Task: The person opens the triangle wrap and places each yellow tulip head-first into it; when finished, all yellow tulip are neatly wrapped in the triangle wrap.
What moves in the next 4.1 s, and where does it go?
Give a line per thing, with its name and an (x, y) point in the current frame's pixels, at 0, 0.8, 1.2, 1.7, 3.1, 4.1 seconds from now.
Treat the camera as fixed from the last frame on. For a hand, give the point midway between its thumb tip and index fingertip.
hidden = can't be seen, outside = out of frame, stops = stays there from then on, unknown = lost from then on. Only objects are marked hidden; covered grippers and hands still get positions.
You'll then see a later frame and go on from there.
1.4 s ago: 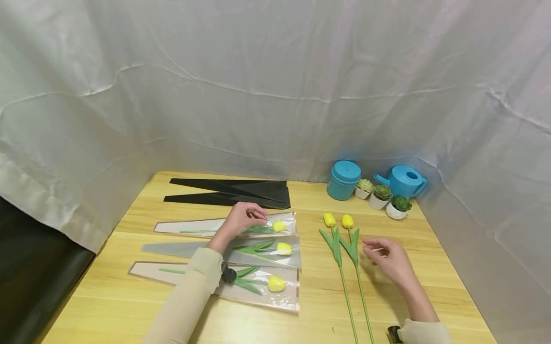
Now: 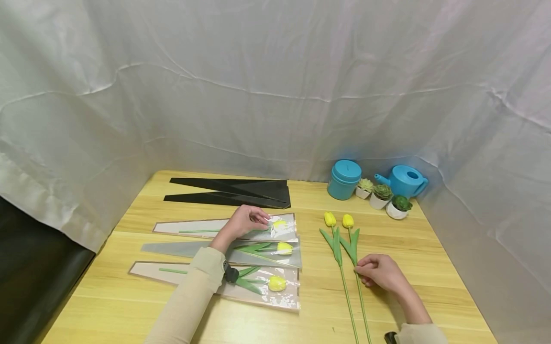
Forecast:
black triangle wrap: (228, 199) (228, 199) (228, 199) (228, 199) (225, 206) (222, 209)
left hand: (271, 224) (271, 223) (273, 217) (263, 202) (269, 207) (270, 207)

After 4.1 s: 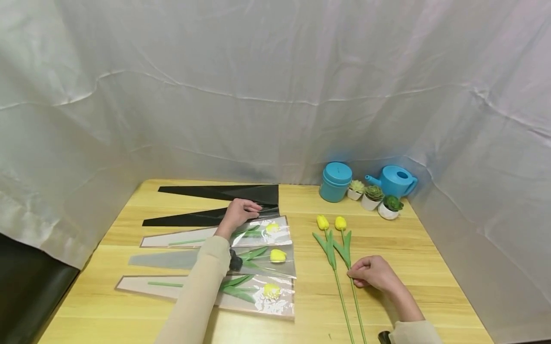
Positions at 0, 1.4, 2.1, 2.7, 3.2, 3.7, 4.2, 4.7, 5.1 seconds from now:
left hand: (262, 212) (257, 201) (256, 196) (255, 192) (258, 207) (268, 210) stops

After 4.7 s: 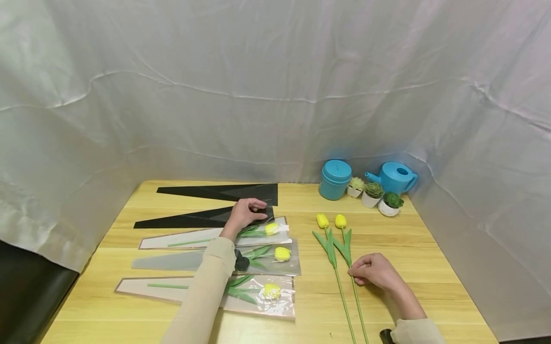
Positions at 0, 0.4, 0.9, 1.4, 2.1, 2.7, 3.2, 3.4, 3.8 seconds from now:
yellow tulip with green stem: (350, 269) (350, 270) (350, 270) (351, 270) (354, 248) (356, 232) (346, 216) (342, 209) hidden
left hand: (268, 211) (267, 211) (266, 208) (265, 205) (263, 203) stops
right hand: (351, 273) (351, 273) (352, 273) (352, 272) (355, 247) (356, 227) (349, 211) (345, 206) unknown

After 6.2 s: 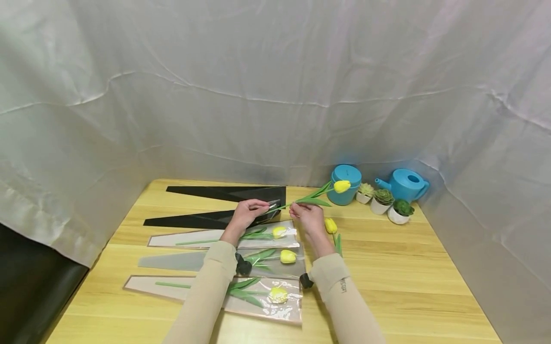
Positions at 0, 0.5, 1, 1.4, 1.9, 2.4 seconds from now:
yellow tulip with green stem: (293, 204) (294, 204) (291, 204) (288, 205) (287, 216) (286, 219)
right hand: (293, 204) (295, 204) (291, 205) (290, 206) (301, 215) (333, 200)

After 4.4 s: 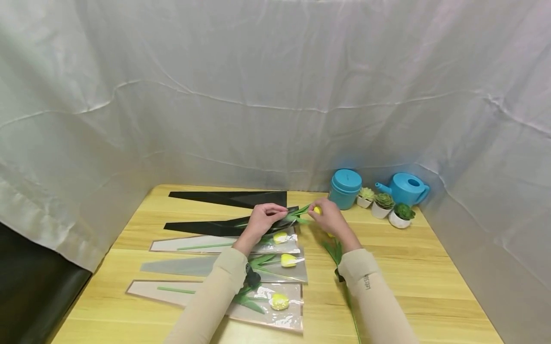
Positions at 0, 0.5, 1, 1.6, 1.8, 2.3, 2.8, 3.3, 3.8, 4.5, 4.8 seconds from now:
black triangle wrap: (233, 226) (235, 227) (238, 226) (237, 226) (238, 226) (240, 226) (241, 226) stops
yellow tulip with green stem: (274, 221) (268, 222) (266, 223) (266, 223) (265, 222) (261, 223) (259, 223) (259, 224) (261, 223) (253, 223) (251, 223)

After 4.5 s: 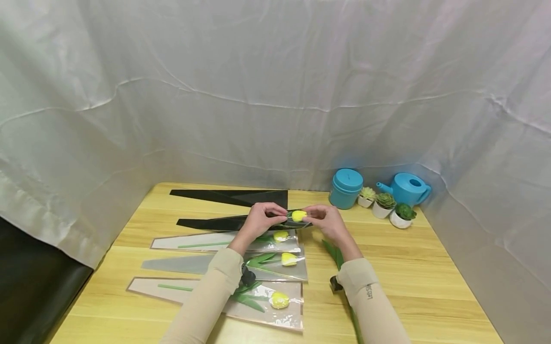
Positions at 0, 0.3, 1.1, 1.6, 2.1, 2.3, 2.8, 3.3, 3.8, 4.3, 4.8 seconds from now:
black triangle wrap: (245, 223) (245, 223) (241, 221) (235, 222) stops
yellow tulip with green stem: (254, 222) (252, 222) (246, 221) (242, 221) stops
left hand: (289, 216) (289, 216) (284, 213) (281, 215) (279, 218) (279, 218) (280, 205) (273, 192) (272, 200) stops
right hand: (304, 215) (304, 216) (302, 212) (305, 212) (306, 217) (305, 218) (319, 221) (355, 253) (349, 274) (344, 276) (345, 277)

